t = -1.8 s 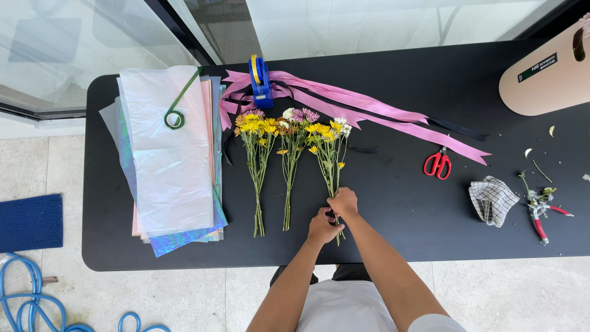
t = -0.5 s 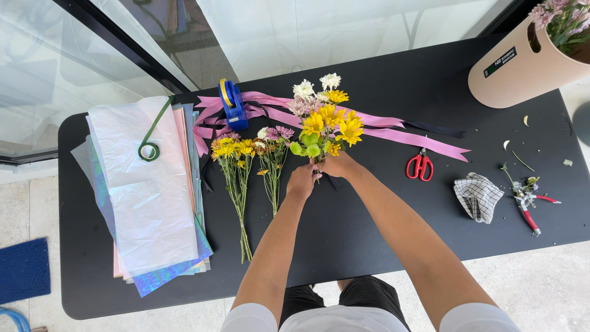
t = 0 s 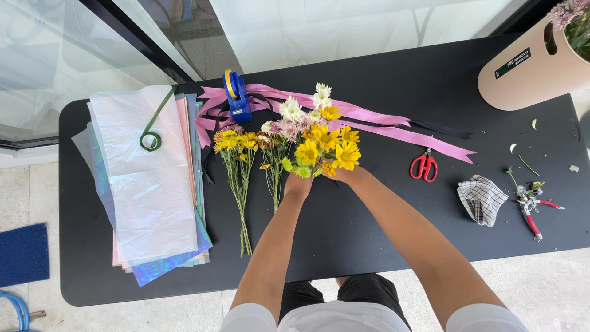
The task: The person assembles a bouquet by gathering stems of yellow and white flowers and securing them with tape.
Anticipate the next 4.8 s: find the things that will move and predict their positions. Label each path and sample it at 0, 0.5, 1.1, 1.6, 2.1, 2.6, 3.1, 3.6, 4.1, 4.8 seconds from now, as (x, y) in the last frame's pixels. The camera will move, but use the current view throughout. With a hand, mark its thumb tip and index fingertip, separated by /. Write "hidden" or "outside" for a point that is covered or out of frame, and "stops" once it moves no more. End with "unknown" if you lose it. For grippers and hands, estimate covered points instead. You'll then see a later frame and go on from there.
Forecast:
bunch of yellow, white and green flowers: (319, 143) (323, 154) (324, 131) (303, 102) (323, 96) (329, 101) (328, 106) (348, 111) (354, 100) (370, 89)
left hand: (313, 171)/(308, 177) (308, 171)/(310, 165) (310, 179)/(308, 175) (317, 202)/(320, 201) (319, 208)/(332, 200) (317, 223)/(322, 205) (316, 231)/(321, 214) (334, 273)/(323, 222) (341, 265)/(332, 223) (345, 267)/(344, 259)
right hand: (331, 153)/(330, 157) (318, 170)/(310, 165) (311, 165)/(321, 170) (309, 168)/(309, 167) (312, 177)/(311, 175) (314, 188)/(310, 181) (316, 185)/(305, 166) (328, 180)/(323, 169) (332, 178)/(326, 165) (337, 191)/(329, 170)

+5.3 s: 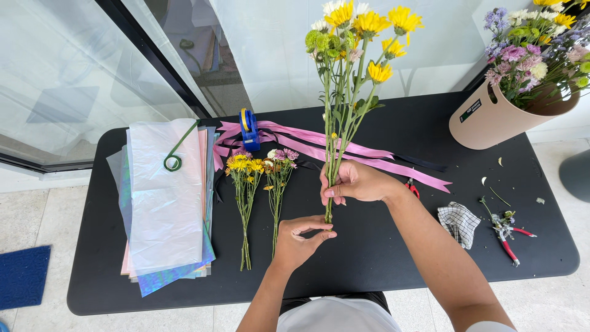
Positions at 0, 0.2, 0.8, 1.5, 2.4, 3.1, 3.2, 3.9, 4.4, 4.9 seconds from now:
bunch of yellow, white and green flowers: (346, 97) (339, 98) (314, 118) (266, 134) (145, 163) (152, 174) (154, 172) (152, 172) (153, 178) (164, 174)
left hand: (333, 231)/(330, 224) (330, 228)/(319, 217) (323, 222)/(335, 224) (274, 230)/(293, 230) (183, 232)/(195, 234) (179, 239)/(189, 241) (181, 238)/(191, 240) (182, 238)/(193, 240) (182, 241)/(191, 244) (186, 242)/(195, 243)
right hand: (327, 192)/(328, 189) (325, 195)/(326, 194) (320, 212)/(323, 212) (275, 216)/(275, 215) (252, 151)/(254, 147) (268, 136)/(272, 138) (268, 134)/(270, 136) (268, 156)/(273, 164) (274, 158)/(279, 166) (269, 156)/(277, 166)

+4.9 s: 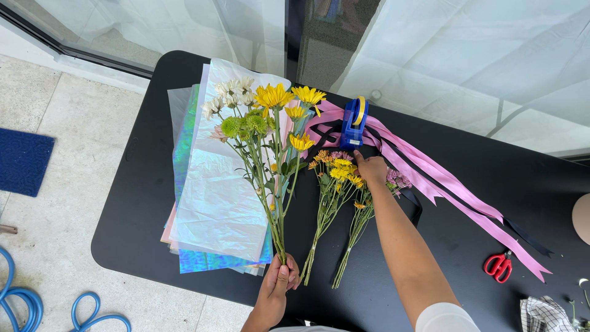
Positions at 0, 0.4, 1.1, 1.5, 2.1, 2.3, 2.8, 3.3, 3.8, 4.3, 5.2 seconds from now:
bunch of yellow, white and green flowers: (268, 161) (268, 161) (410, 157) (515, 186) (567, 192) (569, 191) (564, 200) (555, 198) (550, 197) (538, 193) outside
strip of clear tape: hidden hidden (415, 264) (459, 290) (472, 290) (472, 291) (472, 288) (474, 291) (482, 303) (479, 308) (480, 300)
left hand: (282, 264)/(292, 269) (283, 263)/(293, 269) (365, 256)/(372, 264) (417, 263)/(426, 285) (444, 270)/(451, 295) (446, 272)/(454, 297) (445, 278)/(453, 302) (439, 277)/(447, 300) (437, 272)/(440, 299) (437, 273)/(435, 299) (454, 288)/(458, 309)
right hand: (356, 153)/(359, 167) (361, 151)/(363, 163) (424, 276)/(441, 292) (463, 295)/(496, 324) (474, 288)/(503, 327) (475, 290)/(503, 326) (475, 288)/(502, 329) (477, 289)/outside (480, 302)/outside (484, 305)/outside (477, 301)/outside

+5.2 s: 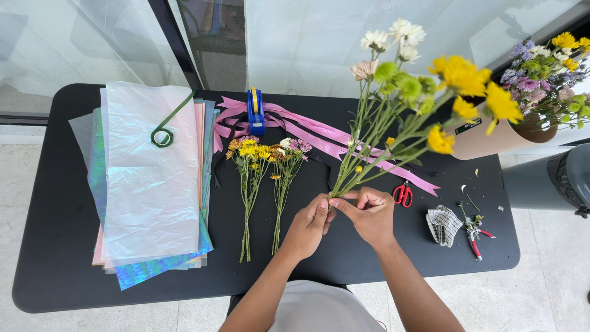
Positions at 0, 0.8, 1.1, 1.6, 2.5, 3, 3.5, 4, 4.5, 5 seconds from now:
bunch of yellow, white and green flowers: (392, 124) (350, 109) (343, 115) (367, 125) (339, 126) (381, 110) (334, 97) (345, 97) (337, 103) (391, 125)
strip of clear tape: (332, 196) (329, 201) (330, 205) hidden hidden hidden (315, 197) (318, 194) (317, 201) (331, 221)
left hand: (321, 199)/(330, 214) (307, 197)/(320, 213) (312, 200)/(316, 221) (329, 221)/(316, 243) (327, 227)/(314, 259) (316, 219)/(332, 218) (298, 202)/(312, 216) (303, 199)/(314, 211) (304, 206)/(310, 224) (326, 234)/(316, 257)
right hand: (331, 198)/(355, 214) (345, 205)/(345, 204) (340, 202)/(340, 186) (329, 222)/(326, 219) (362, 245)/(325, 229) (324, 212)/(335, 218) (331, 201)/(325, 202) (341, 200)/(335, 206) (328, 194)/(324, 195) (308, 201)/(310, 200)

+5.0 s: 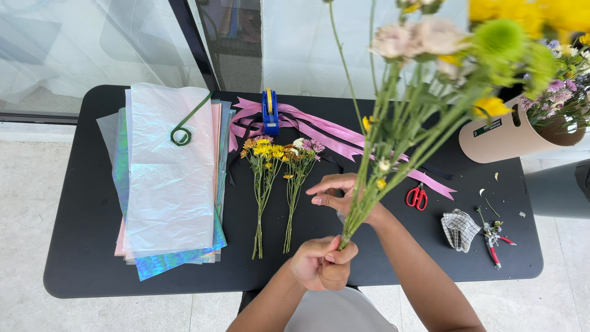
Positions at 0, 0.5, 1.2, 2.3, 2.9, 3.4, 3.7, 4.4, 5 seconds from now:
bunch of yellow, white and green flowers: (406, 124) (406, 111) (375, 111) (399, 124) (329, 170) (299, 187) (297, 188) (303, 186) (307, 185)
bunch of yellow, orange and purple flowers: (263, 185) (263, 185) (263, 185) (263, 185) (263, 185) (267, 177) (272, 166) (288, 169) (298, 170)
bunch of pink, white and orange flowers: (295, 183) (295, 183) (295, 183) (295, 183) (295, 183) (295, 183) (295, 175) (300, 167) (305, 163)
strip of clear tape: (343, 219) (340, 202) hidden hidden hidden hidden hidden hidden hidden
left hand: (337, 231)/(327, 254) (341, 216)/(344, 238) (340, 210)/(336, 228) (335, 213)/(348, 232) (266, 229)/(253, 221) (269, 232)/(266, 226) (276, 229)/(273, 225) (290, 226)/(285, 221) (293, 234)/(288, 223)
right hand: (321, 199)/(323, 199) (358, 212)/(350, 209) (349, 208)/(341, 213) (346, 214)/(344, 216) (309, 224)/(308, 220) (291, 230)/(294, 228) (287, 230)/(291, 227) (291, 237)/(292, 222) (282, 216)/(293, 212)

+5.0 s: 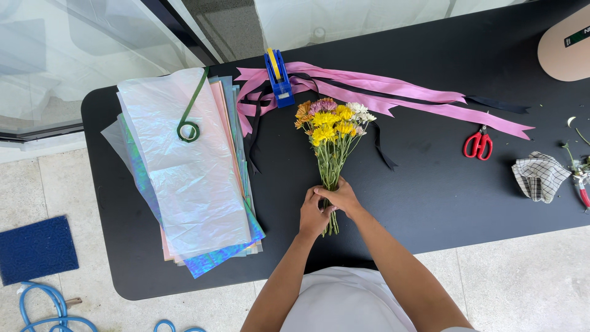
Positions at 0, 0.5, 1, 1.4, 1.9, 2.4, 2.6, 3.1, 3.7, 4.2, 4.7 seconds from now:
bunch of yellow, white and green flowers: (339, 149) (356, 147) (362, 147) (364, 148) (373, 138) (384, 129) (389, 129) (402, 116) (424, 103) (380, 113) (415, 141)
bunch of yellow, orange and purple flowers: (325, 152) (338, 171) (342, 180) (368, 178) (399, 198) (416, 202) (426, 202) (446, 183) (473, 173) (401, 241) (380, 221)
bunch of pink, white and orange flowers: (334, 154) (349, 162) (355, 166) (372, 184) (406, 217) (423, 220) (435, 223) (454, 208) (482, 199) (443, 261) (413, 181)
left hand: (333, 206)/(325, 195) (344, 213)/(327, 204) (353, 218)/(351, 201) (358, 212)/(352, 202) (376, 218)/(370, 198) (361, 214)/(368, 193) (386, 223)/(375, 196) (378, 221)/(390, 211) (383, 219)/(396, 204) (363, 221)/(368, 219) (369, 167)/(369, 162)
right hand: (317, 190)/(328, 181) (330, 200)/(330, 193) (360, 196)/(358, 195) (341, 204)/(340, 192) (349, 194)/(351, 176) (350, 185)/(356, 171) (354, 181)/(360, 172) (366, 169)/(372, 161) (370, 161)/(376, 154) (345, 233)/(343, 187) (325, 188)/(320, 170)

